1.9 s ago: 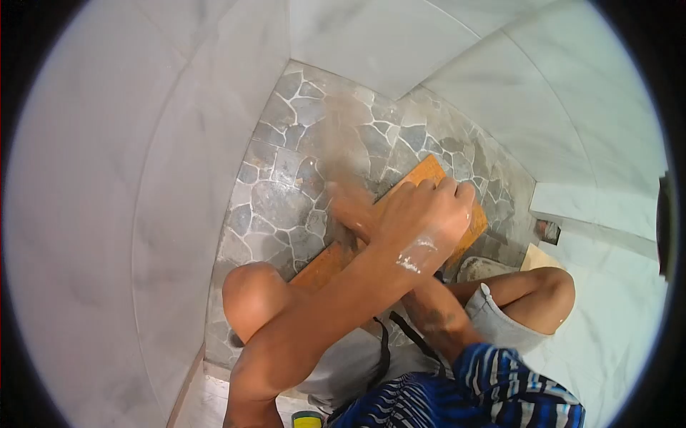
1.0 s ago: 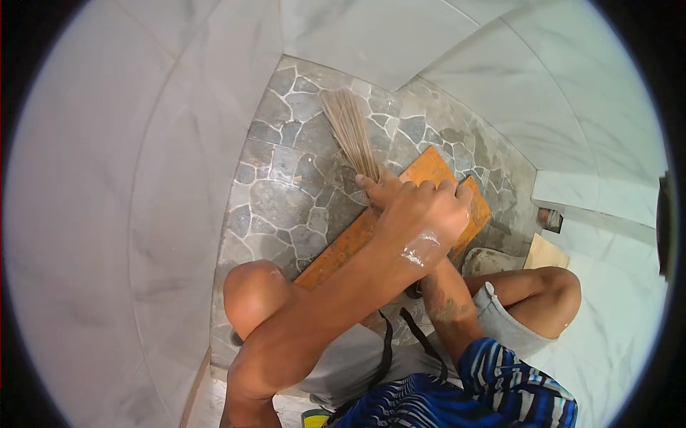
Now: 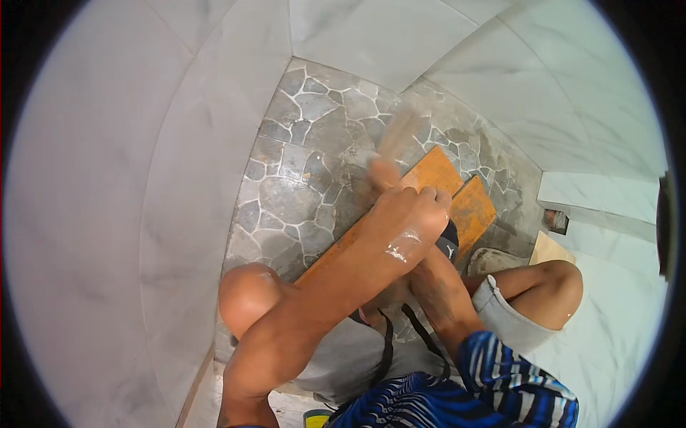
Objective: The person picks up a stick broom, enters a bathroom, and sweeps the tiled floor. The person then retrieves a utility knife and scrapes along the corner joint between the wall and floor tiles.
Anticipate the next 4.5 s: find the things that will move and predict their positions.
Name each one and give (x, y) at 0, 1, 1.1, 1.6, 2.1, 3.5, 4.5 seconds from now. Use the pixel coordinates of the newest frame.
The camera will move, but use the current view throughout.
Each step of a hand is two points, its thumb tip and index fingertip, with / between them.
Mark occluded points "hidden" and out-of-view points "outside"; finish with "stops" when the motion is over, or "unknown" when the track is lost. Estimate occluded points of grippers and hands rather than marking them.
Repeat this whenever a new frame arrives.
stick broom: (393, 144) (296, 117) (319, 113) (352, 77) (338, 83) (315, 108) (308, 225)
left hand: (431, 214)/(430, 205) (440, 229)/(443, 212) (431, 235)/(433, 218) (424, 226)/(426, 215) (426, 226)/(432, 211) (412, 231)/(415, 217) (415, 234)/(414, 224)
right hand: (369, 156)/(366, 162) (296, 135)/(302, 136) (321, 135)/(326, 125) (377, 90)/(378, 80) (363, 96)/(362, 87) (307, 121)/(311, 130) (335, 205)/(331, 192)

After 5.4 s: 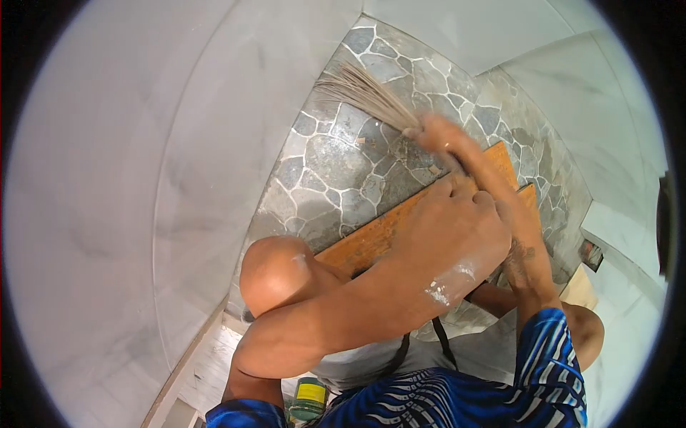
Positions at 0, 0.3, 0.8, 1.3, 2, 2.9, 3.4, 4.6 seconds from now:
stick broom: (391, 111) (357, 131) (351, 179) (352, 160) (366, 122) (434, 223) (431, 218) (428, 210)
left hand: (478, 239)/(479, 226) (478, 240)/(481, 227) (461, 230)/(468, 216) (461, 222)/(468, 211) (449, 216)/(449, 208) (314, 97)/(313, 96) (325, 84)/(322, 85) (328, 126)/(331, 120)
right hand: (405, 137)/(407, 126) (388, 143)/(380, 127) (383, 157)/(379, 142) (384, 154)/(387, 147) (398, 138)/(402, 132) (481, 243)/(484, 227) (478, 237)/(481, 219) (470, 222)/(468, 202)

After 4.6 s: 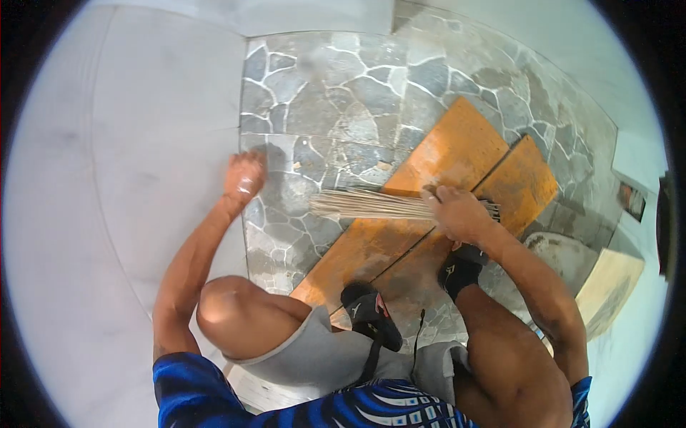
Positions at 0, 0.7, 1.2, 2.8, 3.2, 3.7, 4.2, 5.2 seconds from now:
stick broom: (399, 208) (393, 212) (277, 420) hidden hidden hidden hidden hidden
left hand: (258, 168)/(259, 161) outside outside outside outside outside outside outside
right hand: (437, 217)/(430, 193) (562, 274)/(559, 264) unknown

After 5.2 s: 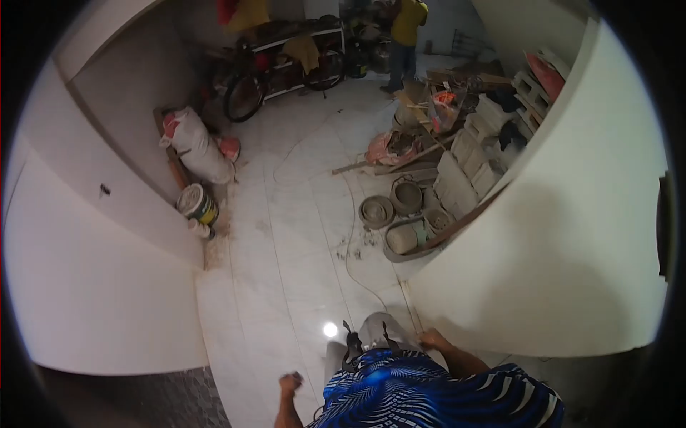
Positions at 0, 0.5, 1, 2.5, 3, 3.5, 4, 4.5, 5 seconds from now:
orange and black utility knife: hidden hidden hidden hidden hidden hidden hidden (363, 54) (307, 36)
left hand: (301, 381)/(299, 378) (259, 255)/(260, 253) (256, 205)/(253, 208) (307, 61)/(308, 63) (322, 66)/(322, 68) (338, 47)/(339, 51) unknown
right hand: (422, 344)/(425, 342) (366, 248)/(371, 246) (334, 165)/(337, 165) (360, 67)/(360, 69) (363, 59)/(363, 60) (357, 62)/(358, 63) unknown

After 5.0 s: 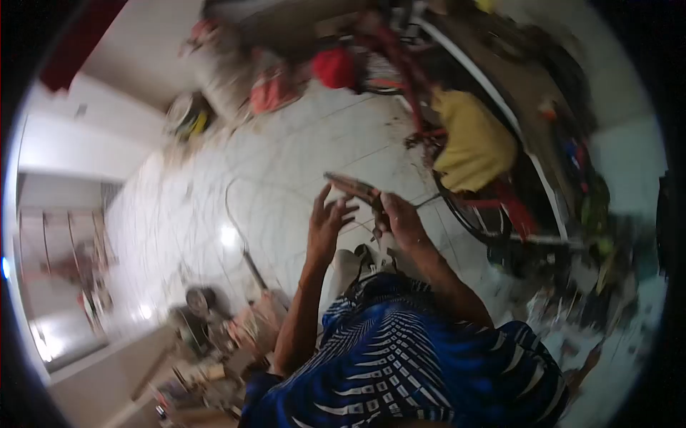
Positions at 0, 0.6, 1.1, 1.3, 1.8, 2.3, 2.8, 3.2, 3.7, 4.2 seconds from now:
orange and black utility knife: (358, 189) (156, 212) (106, 220) (89, 210) (74, 237) (70, 280) (45, 284) hidden hidden hidden
left hand: (339, 204)/(333, 188) (147, 214)/(154, 212) (105, 223)/(109, 222) (87, 213)/(91, 212) (72, 239)/(75, 238) (70, 281)/(71, 280) (49, 314)/(47, 315) (45, 331)/(43, 331) (52, 350)/(51, 350) (52, 351)/(51, 351)
right hand: (389, 195)/(377, 210) (163, 213)/(170, 218) (108, 217)/(113, 220) (90, 207)/(94, 208) (73, 234)/(77, 234) (68, 277)/(71, 277) (48, 289)/(49, 288) (39, 308)/(39, 308) (44, 328)/(43, 328) (46, 332)/(46, 331)

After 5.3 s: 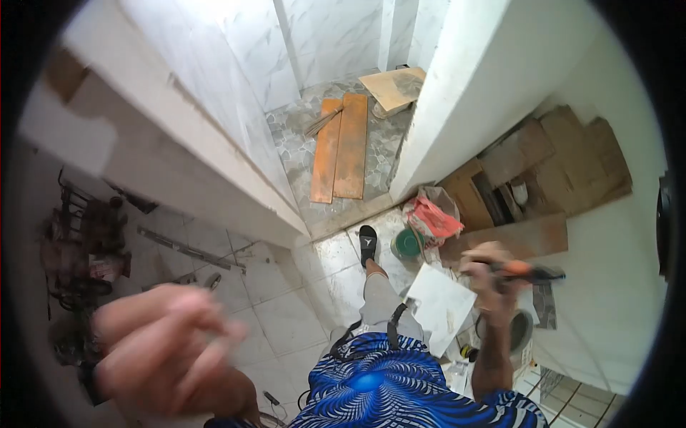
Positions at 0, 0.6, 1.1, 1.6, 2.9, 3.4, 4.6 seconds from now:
orange and black utility knife: (520, 272) (372, 98) (334, 52) (302, 65) (302, 96) (303, 92) (307, 92)
left hand: (225, 326)/(196, 314) (320, 283)/(325, 287) (277, 148)/(282, 151) (299, 92)/(300, 94) (304, 121)/(305, 120) (315, 119)/(315, 116) (343, 122)/(342, 119)
right hand: (470, 271)/(471, 263) (372, 103)/(377, 108) (336, 52)/(343, 57) (310, 59)/(314, 62) (307, 95)/(305, 94) (307, 92)/(307, 90) (310, 90)/(310, 88)

